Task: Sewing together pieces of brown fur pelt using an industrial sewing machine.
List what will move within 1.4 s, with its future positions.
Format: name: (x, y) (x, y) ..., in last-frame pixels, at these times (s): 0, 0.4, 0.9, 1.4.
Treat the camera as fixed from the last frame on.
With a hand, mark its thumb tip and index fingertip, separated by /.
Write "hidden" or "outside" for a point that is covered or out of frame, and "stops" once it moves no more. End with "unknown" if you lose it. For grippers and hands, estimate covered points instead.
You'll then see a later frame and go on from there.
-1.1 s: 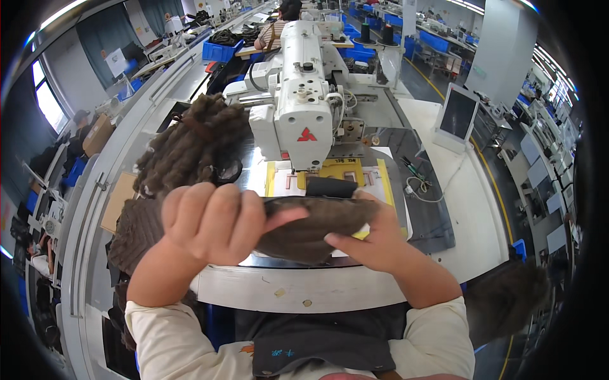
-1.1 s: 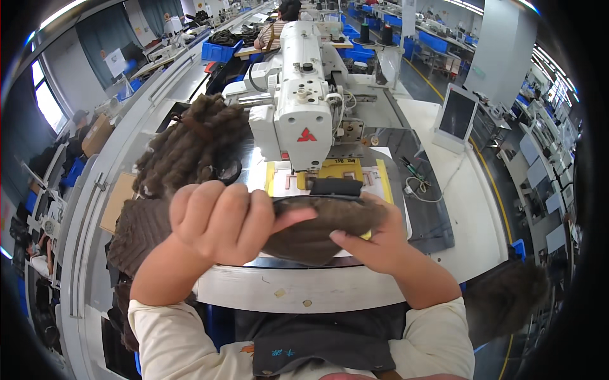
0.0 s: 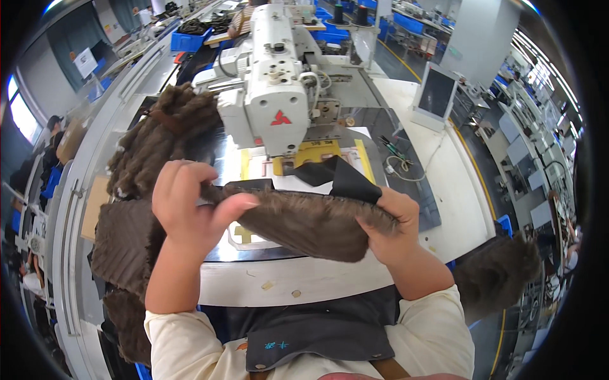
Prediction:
brown fur panel with black straps: (304, 222) (315, 240) (308, 258) (309, 259)
left hand: (260, 194)/(213, 182) (261, 217)/(244, 200) (285, 213)/(291, 185) (268, 185)/(262, 169)
right hand: (350, 217)/(350, 202) (366, 223)/(375, 218) (329, 204)/(325, 199) (352, 178)/(364, 184)

